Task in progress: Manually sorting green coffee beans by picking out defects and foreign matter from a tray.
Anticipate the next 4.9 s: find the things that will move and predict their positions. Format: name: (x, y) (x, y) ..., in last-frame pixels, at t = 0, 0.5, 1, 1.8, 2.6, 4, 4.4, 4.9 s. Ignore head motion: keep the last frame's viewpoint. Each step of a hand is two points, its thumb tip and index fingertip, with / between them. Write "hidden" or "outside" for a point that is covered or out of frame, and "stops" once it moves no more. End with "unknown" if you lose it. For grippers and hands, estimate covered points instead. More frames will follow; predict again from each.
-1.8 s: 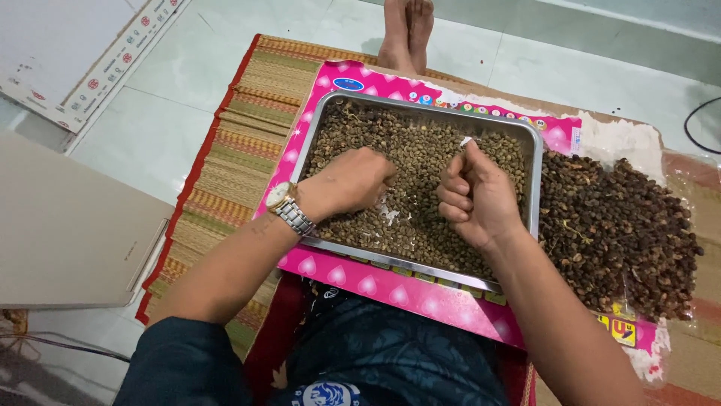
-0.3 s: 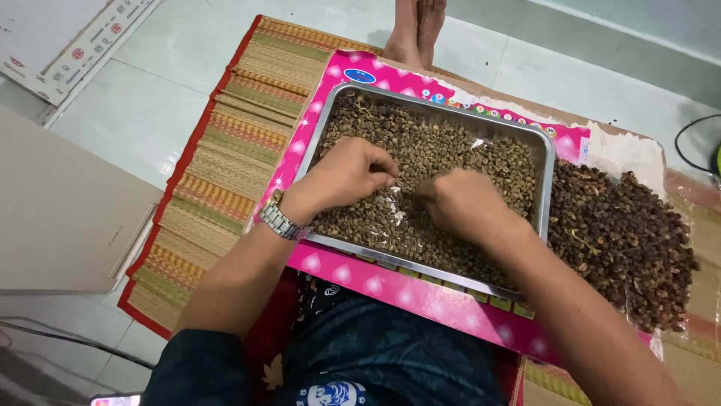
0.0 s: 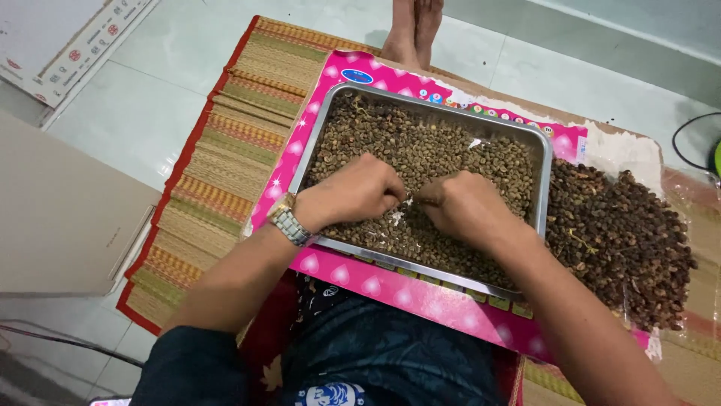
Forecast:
left hand: (395, 201)/(404, 202) (387, 198)/(391, 203) (391, 188)/(394, 190) (385, 197)/(387, 205) (392, 192)/(393, 199) (410, 200)/(413, 196) (383, 202)/(389, 198) (378, 203)/(381, 194)
right hand: (427, 207)/(418, 205) (436, 207)/(424, 199) (412, 214)/(410, 211) (424, 201)/(417, 198) (426, 197)/(415, 188) outside/(658, 160) (539, 182)/(532, 165) (411, 204)/(409, 200)

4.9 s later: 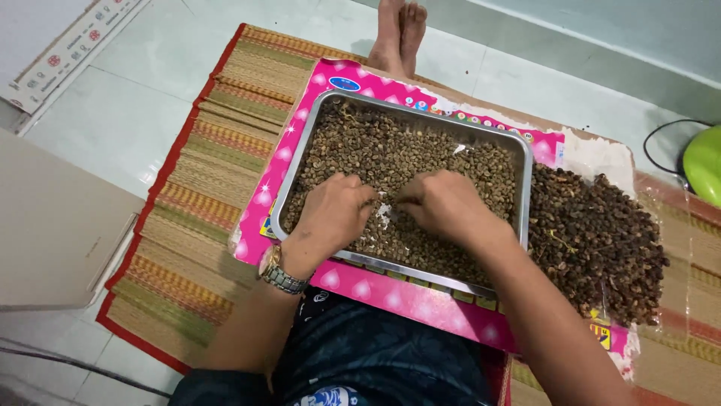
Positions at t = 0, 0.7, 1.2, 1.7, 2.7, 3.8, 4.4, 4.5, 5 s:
left hand: (369, 209)/(372, 200) (368, 204)/(367, 194) (371, 202)/(373, 198) (392, 214)/(392, 217) (384, 202)/(383, 210) (383, 208)/(382, 208) (395, 213)/(393, 206) (396, 213)/(391, 208) (401, 208)/(399, 212)
right hand: (401, 209)/(399, 206) (393, 200)/(394, 198) (467, 150)/(456, 150) (491, 135)/(472, 150) (487, 140)/(460, 154) (453, 152)/(435, 165) (453, 151)/(435, 161) (452, 151)/(434, 162) (447, 154)/(433, 161)

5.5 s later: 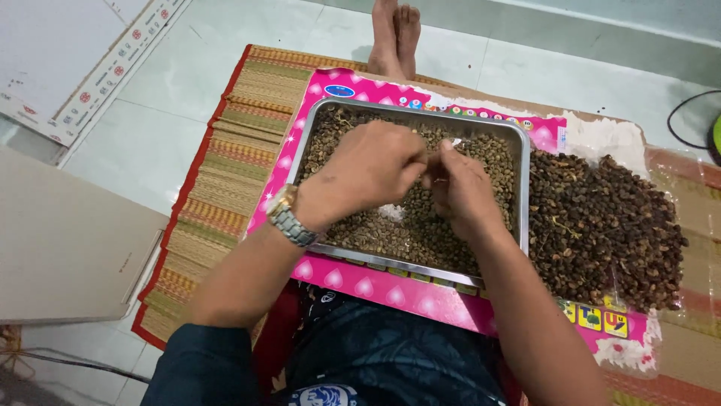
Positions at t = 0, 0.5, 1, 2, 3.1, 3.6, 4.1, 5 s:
left hand: (417, 165)/(410, 176) (395, 208)/(398, 209) (401, 209)/(396, 215) (401, 212)/(400, 214) (404, 198)/(408, 200) (385, 193)/(382, 199) (380, 224)/(382, 222) (405, 171)/(403, 173)
right hand: (446, 141)/(415, 165) (480, 130)/(461, 160) (480, 129)/(454, 158) (473, 134)/(457, 160) (452, 138)/(431, 170) (454, 140)/(434, 175) (451, 142)/(433, 177) (429, 153)/(407, 190)

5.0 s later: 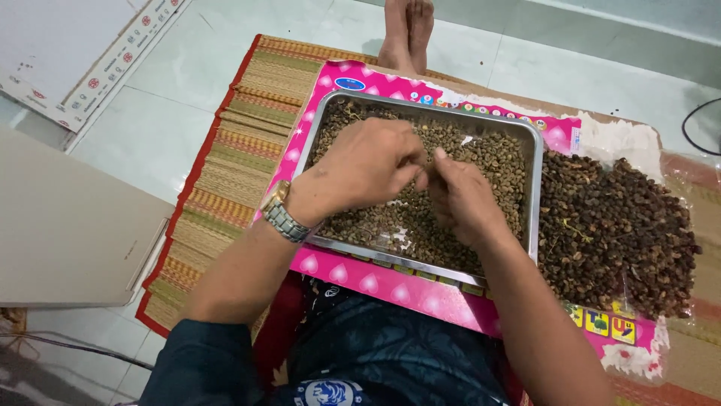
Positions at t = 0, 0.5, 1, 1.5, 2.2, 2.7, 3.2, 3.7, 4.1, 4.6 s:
left hand: (417, 168)/(414, 170) (393, 192)/(395, 196) (391, 204)/(382, 209) (401, 183)/(402, 189) (397, 210)/(390, 211) (437, 174)/(436, 169) (373, 197)/(373, 188) (378, 220)/(381, 216) (380, 221)/(380, 212) (381, 220)/(381, 208)
right hand: (441, 150)/(417, 187) (480, 133)/(470, 170) (475, 137)/(460, 168) (446, 148)/(433, 185) (447, 147)/(442, 184) (434, 141)/(427, 174) (616, 164)/(637, 202) (453, 190)/(451, 185) (447, 198)/(445, 192) (451, 227)/(453, 212)

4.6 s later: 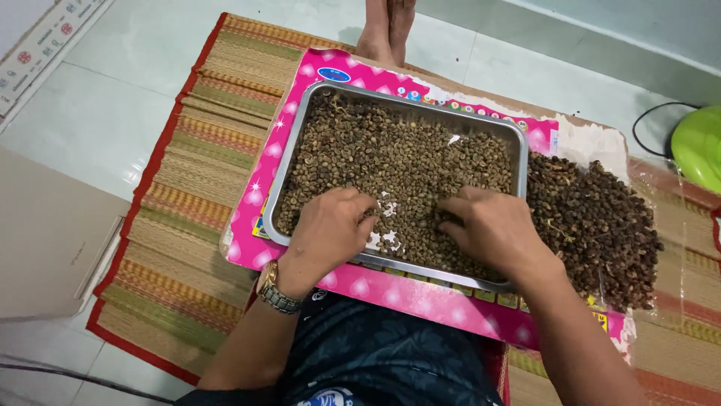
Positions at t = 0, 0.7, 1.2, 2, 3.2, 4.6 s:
small bunch of dark defective coffee beans: hidden hidden (484, 202) hidden (430, 180) hidden
left hand: (374, 221)/(374, 208) (373, 218)/(374, 205) (373, 217)/(375, 204) (343, 185)/(343, 187) (346, 209)/(347, 209) (357, 203)/(356, 202)
right hand: (443, 227)/(445, 212) (429, 221)/(428, 217) (472, 175)/(467, 174) (364, 228)/(358, 221) (423, 152)/(408, 164) (403, 214)/(403, 214)

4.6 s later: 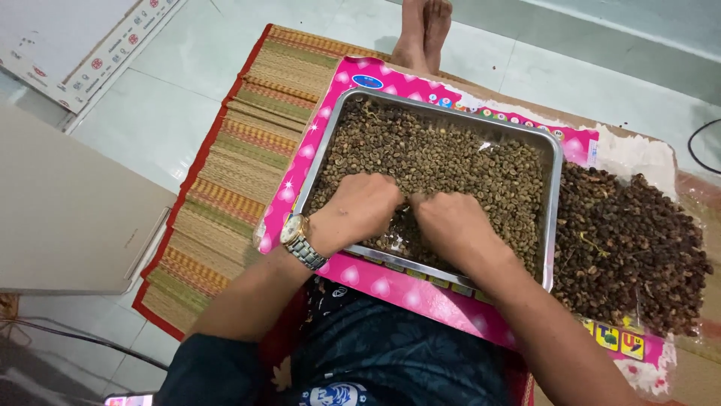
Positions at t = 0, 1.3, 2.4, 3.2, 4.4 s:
left hand: (383, 206)/(381, 205) (399, 194)/(400, 200) (389, 207)/(389, 210) (421, 185)/(419, 189) (384, 187)/(387, 183)
right hand: (428, 219)/(428, 220) (476, 149)/(453, 163) (419, 217)/(408, 212) (430, 158)/(407, 183) (406, 218)/(404, 216)

